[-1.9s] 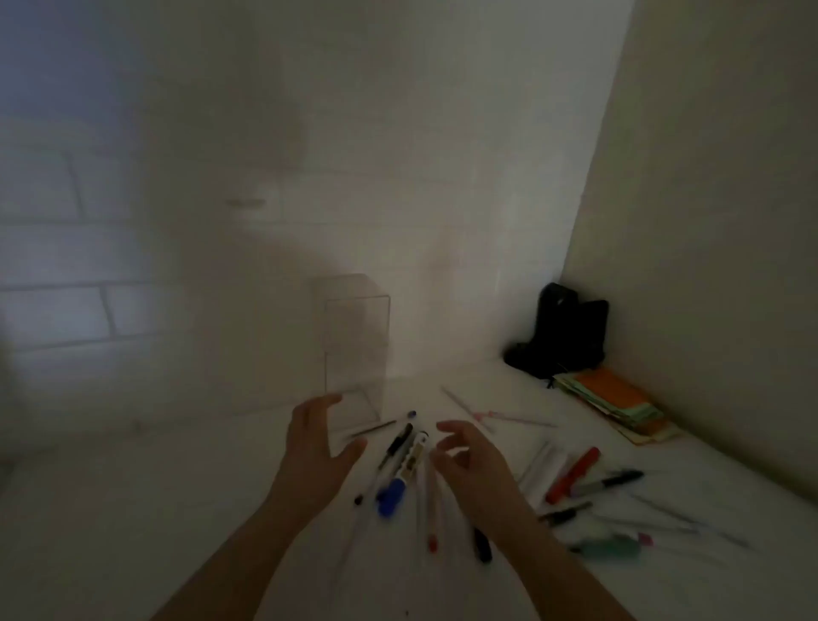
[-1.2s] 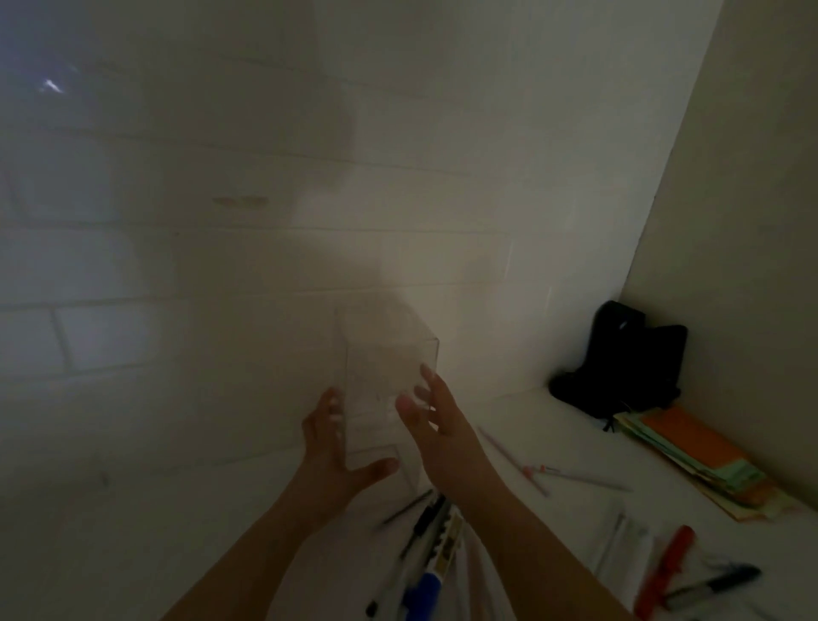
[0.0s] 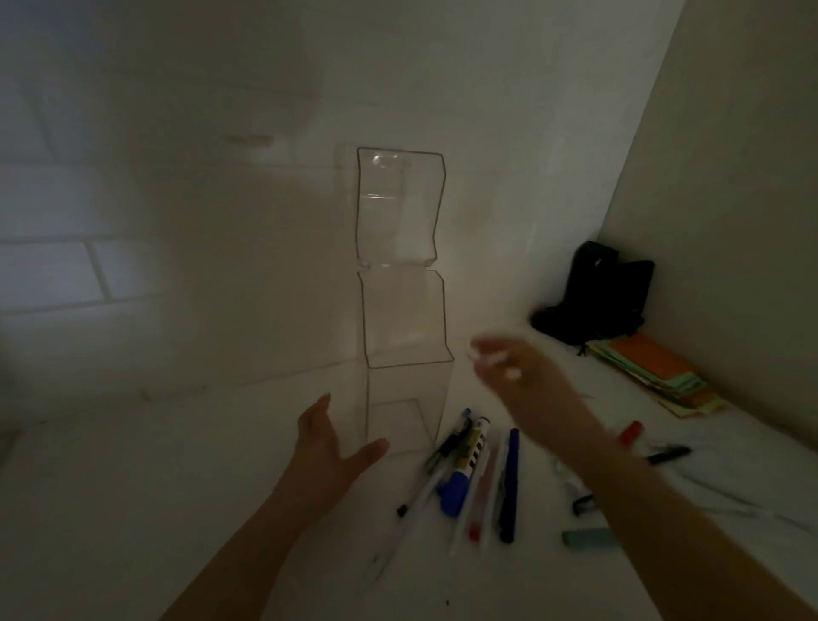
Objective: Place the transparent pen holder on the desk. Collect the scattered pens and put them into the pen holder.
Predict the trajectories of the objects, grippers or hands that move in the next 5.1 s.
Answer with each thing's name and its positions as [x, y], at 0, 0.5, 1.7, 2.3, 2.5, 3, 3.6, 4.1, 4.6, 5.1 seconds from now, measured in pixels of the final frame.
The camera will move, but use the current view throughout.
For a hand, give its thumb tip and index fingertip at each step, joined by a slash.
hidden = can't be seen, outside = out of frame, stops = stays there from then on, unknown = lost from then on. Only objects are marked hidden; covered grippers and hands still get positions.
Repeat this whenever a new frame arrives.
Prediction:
slim white pen: [394, 544] hidden [416, 395] [390, 300] [383, 348] [382, 376] [382, 409] [382, 409] [382, 409] hidden
pair of slim white pens: [478, 497] [484, 505] [513, 449] [429, 310] [420, 385] [432, 407] stops
clear gel pen with black cap: [431, 471] [431, 471] [431, 471] [431, 471] [431, 471] [431, 471] [428, 489] [411, 462] [361, 450] [344, 260]
clear pen with blue end: [450, 439] [450, 439] [450, 439] [450, 439] [450, 439] [450, 439] [450, 439] [450, 439] [446, 439] [489, 313]
left hand: [390, 443]/[331, 390] [423, 499]/[432, 454] [437, 404]/[451, 413] [396, 308]/[417, 297] [390, 345]/[406, 321] [394, 397]/[406, 382] [412, 515]/[410, 512] [411, 488]/[418, 515] [376, 452]/[393, 470] [396, 303]/[403, 294]
right hand: [473, 358]/[465, 337] [498, 506]/[475, 483] [484, 444]/[492, 468] [406, 308]/[418, 324] [406, 335]/[412, 328] [465, 469]/[461, 476] [480, 472]/[448, 445] [424, 535]/[419, 524] [462, 460]/[421, 427] [494, 299]/[498, 259]

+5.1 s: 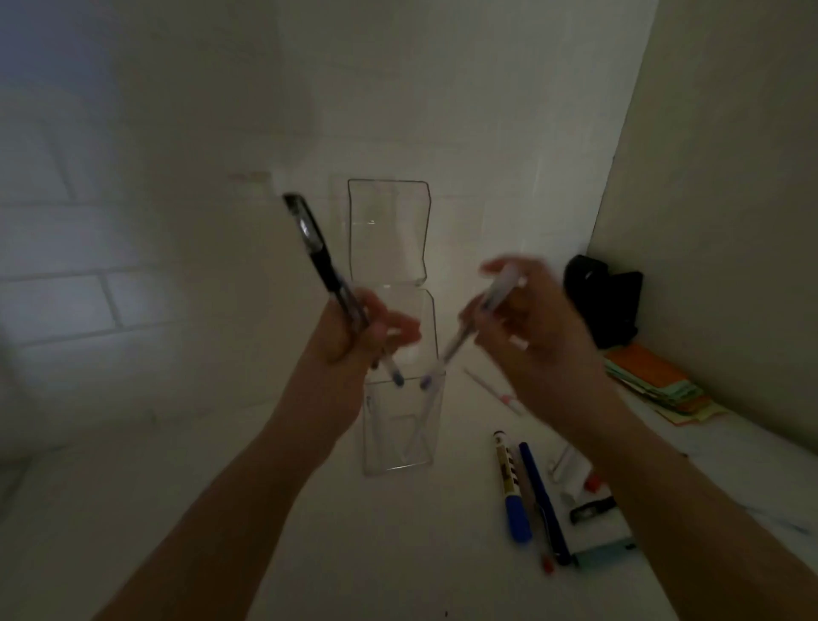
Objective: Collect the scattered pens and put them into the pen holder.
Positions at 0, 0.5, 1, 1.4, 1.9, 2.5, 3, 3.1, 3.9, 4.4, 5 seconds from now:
clear gel pen with black cap: [336, 284] [388, 367] [376, 405] [376, 405] [376, 405] [376, 405] [376, 405] [376, 405] hidden hidden hidden
clear pen with blue end: [469, 328] [420, 375] [424, 410] [424, 410] [424, 410] hidden hidden hidden hidden hidden hidden
white marker with blue cap: [511, 487] [511, 487] [511, 487] [502, 492] [534, 469] [413, 342] [380, 302] [377, 306] [398, 374] [385, 396] [385, 396]
translucent pen with red end: [537, 520] [537, 520] [537, 520] [537, 520] [539, 452] [401, 315] [386, 299] [386, 302] [434, 354] hidden hidden
dark blue pen: [543, 502] [543, 502] [543, 502] [543, 502] [543, 502] [532, 468] [442, 352] [429, 370] [419, 397] stops
teal fountain pen: [610, 552] [610, 552] [610, 552] [610, 552] [610, 552] [610, 552] [610, 552] [610, 552] [610, 552] [610, 552] [670, 571]
left hand: [385, 322]/[390, 313] [426, 339]/[414, 334] [475, 475]/[508, 476] [468, 531]/[493, 512] [529, 468]/[546, 453] [409, 317]/[388, 220] [383, 280]/[376, 240] [381, 282]/[373, 242] [397, 334]/[405, 345] [475, 413]/[490, 407] [601, 500]/[602, 476]
right hand: [473, 315]/[474, 278] [419, 327]/[405, 319] [541, 492]/[519, 481] [553, 533]/[521, 490] [541, 458]/[536, 453] [543, 484]/[531, 454] [456, 327]/[440, 328] [431, 343]/[420, 331] [452, 319]/[427, 321] [576, 350]/[540, 344] [685, 562]/[665, 550]

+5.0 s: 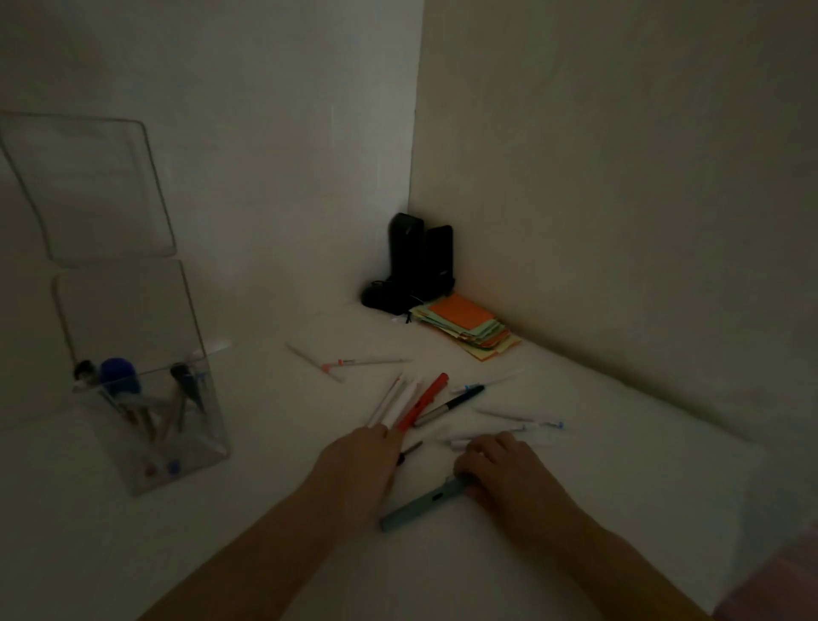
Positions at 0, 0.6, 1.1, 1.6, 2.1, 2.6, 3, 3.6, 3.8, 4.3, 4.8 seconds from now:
teal fountain pen: [432, 501] [400, 426] [355, 391] [256, 369] [20, 197] [155, 386] [169, 403] stops
black pen: [401, 456] [416, 418] [354, 394] [234, 353] outside [46, 320] hidden hidden hidden hidden hidden
white pen with magenta band: [510, 445] [510, 445] [517, 488] [536, 417] [466, 389] [222, 269] [193, 338] hidden hidden hidden hidden
white pen with coral band: [314, 362] [314, 362] [314, 362] [314, 362] [314, 362] hidden hidden hidden hidden [337, 372] [363, 354]
thin white pen with pink clip: [369, 362] [369, 362] [369, 362] [369, 362] [369, 362] [369, 362] [369, 362] [369, 362] [369, 362] [363, 364] [409, 366]
left hand: [398, 448]/[403, 424] [448, 432]/[454, 406] [378, 397]/[378, 387] [290, 335]/[284, 342] [14, 151]/[27, 160] [127, 293]/[106, 266] [108, 308]/[104, 291] [236, 283]/[250, 272] [306, 315]/[316, 301] [308, 404]/[310, 387] [381, 345]/[398, 355]
right hand: [463, 483]/[450, 477] [436, 428]/[415, 417] [527, 507]/[515, 471] [524, 412]/[540, 425] [426, 364]/[434, 393] [144, 231]/[134, 259] [129, 329]/[151, 336] [202, 318]/[186, 295] [346, 315]/[334, 307] [383, 357]/[370, 353] [396, 356]/[377, 373]

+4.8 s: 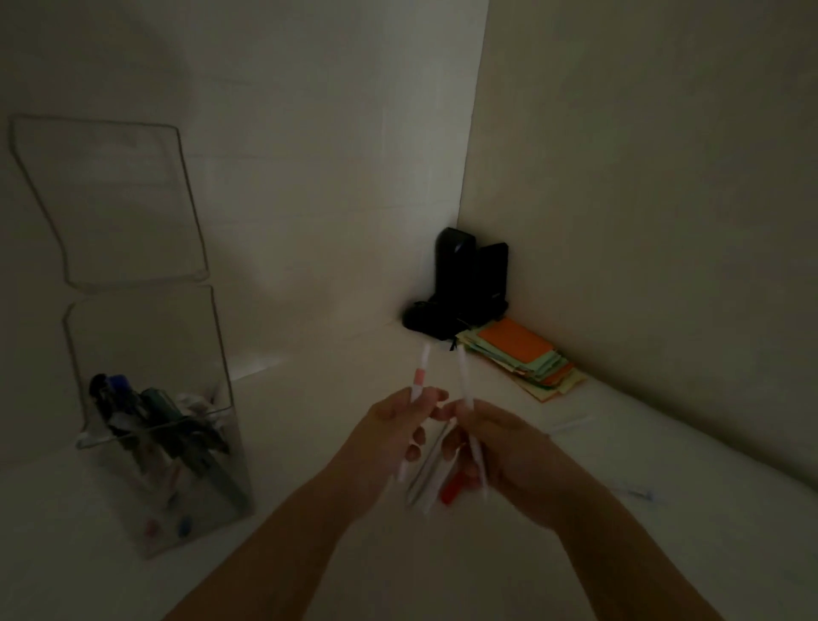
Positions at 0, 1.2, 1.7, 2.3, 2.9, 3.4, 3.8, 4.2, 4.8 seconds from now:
white pen with coral band: [415, 403] [400, 448] [324, 436] [72, 438] [81, 301] [138, 473] hidden hidden hidden
thin white pen with pink clip: [470, 420] [442, 444] hidden hidden hidden hidden hidden hidden hidden
slim white pen: [426, 466] [411, 445] [336, 432] [135, 444] [18, 295] [98, 503] hidden hidden hidden
white retractable pen: [431, 469] [431, 469] [404, 467] [278, 414] [200, 282] [171, 431] hidden hidden hidden
thick white pen: [437, 481] [437, 481] hidden hidden hidden hidden hidden [435, 493] [416, 453]
left hand: [437, 392]/[456, 405] [415, 441]/[401, 449] [350, 432]/[376, 446] [135, 427]/[191, 392] [115, 276]/[153, 301] [167, 363]/[186, 356] [301, 447]/[332, 447] [476, 477]/[458, 422] [421, 438]/[436, 420]
right hand: [454, 405]/[430, 426] [437, 424]/[448, 438] [388, 436]/[413, 459] [252, 359]/[238, 375] [205, 249]/[180, 293] [203, 371]/[202, 362] [413, 402]/[393, 390] [546, 459]/[525, 434] [506, 459]/[484, 453]

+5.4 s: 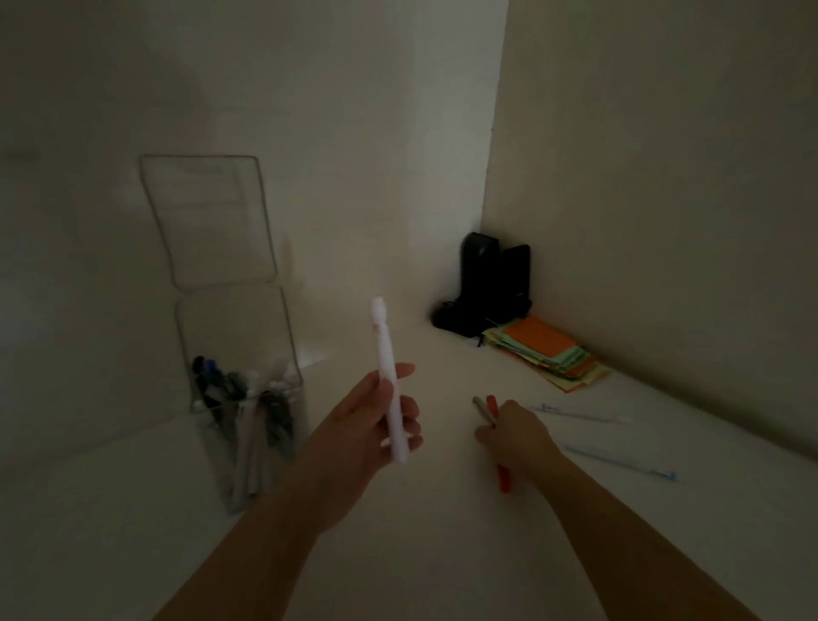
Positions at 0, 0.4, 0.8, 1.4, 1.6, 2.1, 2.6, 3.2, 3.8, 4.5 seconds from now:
transparent pen holder with hinged lid: [245, 396] [245, 396] [245, 396] [245, 396] [245, 396] [245, 396] [316, 407] [423, 400] [425, 401] [413, 402]
thick white pen: [389, 380] [240, 312] [168, 306] [232, 404] [221, 436] hidden hidden hidden hidden hidden
red fountain pen: [498, 444] [355, 344] [254, 271] [248, 340] [258, 351] [332, 359] [395, 366] stops
black and silver pen: [489, 417] [366, 361] [232, 304] [227, 341] hidden hidden hidden hidden hidden hidden
white pen with blue band: [621, 462] [621, 462] [621, 462] [621, 462] [621, 462] [621, 462] [621, 462] [581, 433] [531, 391] [390, 320]
white pen with printed clip: [582, 414] [582, 414] [582, 414] [582, 414] [582, 414] [582, 414] [582, 414] [571, 412] [537, 356] [512, 346]
left hand: [391, 387]/[420, 376] [244, 339]/[241, 326] [189, 301]/[166, 266] [219, 354]/[243, 319] [228, 365]/[241, 326] [247, 428]/[173, 339] [347, 452]/[305, 370] [436, 444]/[389, 351] [451, 448]/[377, 343] [396, 295]/[394, 249]
right hand: [478, 424]/[492, 423] [360, 339]/[333, 319] [254, 269]/[239, 253] [243, 329]/[239, 291] [254, 328]/[235, 298] [255, 369]/[259, 330] [596, 435]/[599, 411] [596, 425]/[592, 420] [528, 409]/[506, 389] [513, 342]/[516, 342]

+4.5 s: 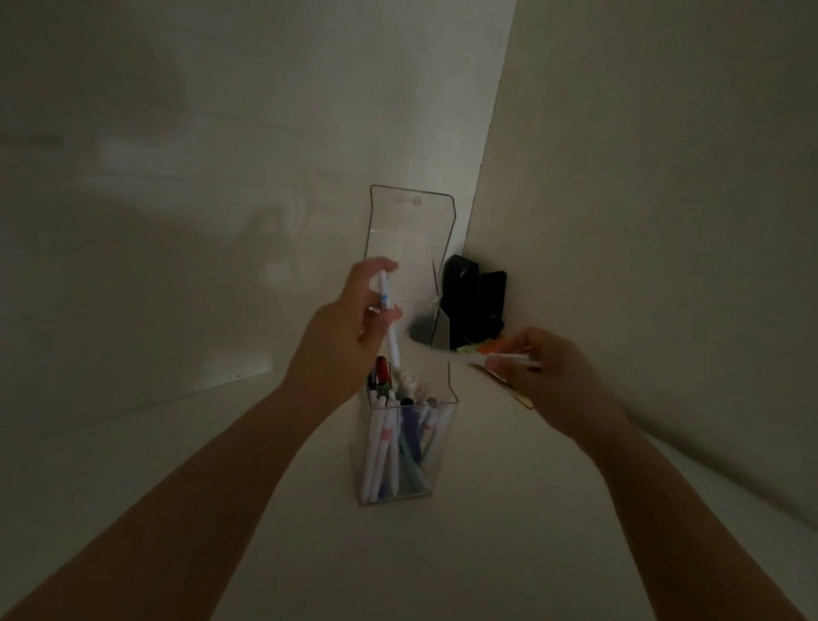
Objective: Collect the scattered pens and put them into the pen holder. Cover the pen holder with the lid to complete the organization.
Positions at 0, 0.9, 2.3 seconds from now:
transparent pen holder with hinged lid: [404, 401] [404, 401] [387, 398]
left hand: [390, 303]/[392, 262] [395, 382]/[358, 309] [388, 426]/[352, 349]
right hand: [488, 353]/[491, 355] [438, 317]/[452, 289] [421, 391]/[440, 312]

